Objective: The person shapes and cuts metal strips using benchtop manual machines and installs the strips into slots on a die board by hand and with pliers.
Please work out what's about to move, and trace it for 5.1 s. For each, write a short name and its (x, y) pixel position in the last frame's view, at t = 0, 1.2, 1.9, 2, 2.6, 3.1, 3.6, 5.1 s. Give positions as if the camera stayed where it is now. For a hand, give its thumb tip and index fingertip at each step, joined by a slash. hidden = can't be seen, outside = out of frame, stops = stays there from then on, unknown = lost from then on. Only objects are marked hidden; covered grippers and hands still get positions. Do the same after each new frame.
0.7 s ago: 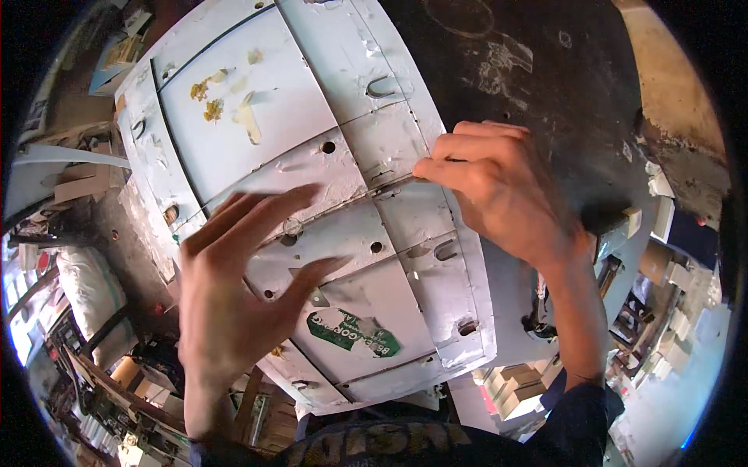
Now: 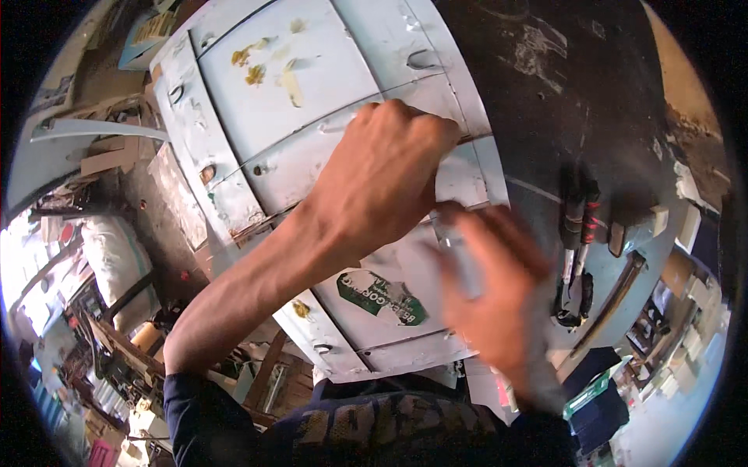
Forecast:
long thin metal strip: (275, 218) (464, 148) (463, 145) (464, 145) (463, 148) (460, 143) (305, 205) (326, 193)
small pointed metal blade piece: hidden hidden (470, 161) (471, 162) (470, 159) (524, 135) hidden hidden
left hand: (418, 152)/(430, 148) (409, 175)/(449, 152) (410, 169)/(451, 148) (410, 169)/(451, 148) (406, 181)/(434, 151) (403, 173)/(443, 146) (410, 170)/(445, 142) (226, 254)/(231, 238)
right hand: (432, 252)/(444, 213) (501, 239)/(501, 207) (473, 182)/(487, 181) (472, 182)/(485, 181) (469, 175)/(478, 176) (528, 141)/(539, 147) (513, 147)/(489, 121) (516, 135)/(502, 123)

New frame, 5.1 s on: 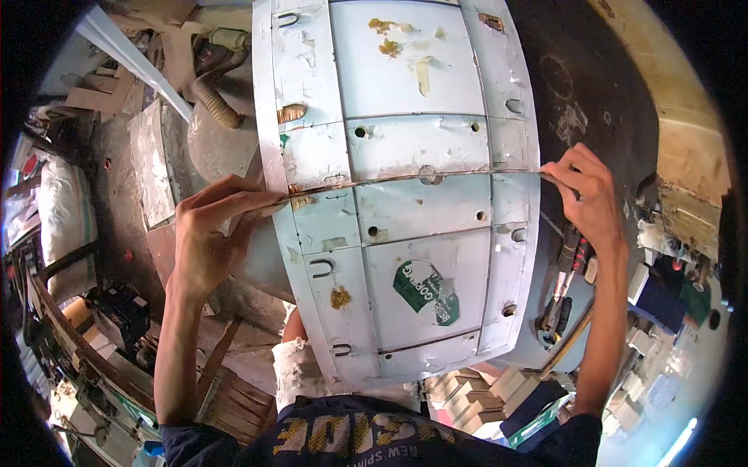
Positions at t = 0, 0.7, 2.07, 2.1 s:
left hand: (252, 213)/(277, 192) (251, 222)/(275, 196) (269, 219)/(289, 192) (270, 219)/(290, 192)
right hand: (554, 177)/(549, 166) (556, 176)/(551, 162) (307, 227)/(309, 223) (307, 227)/(308, 222)

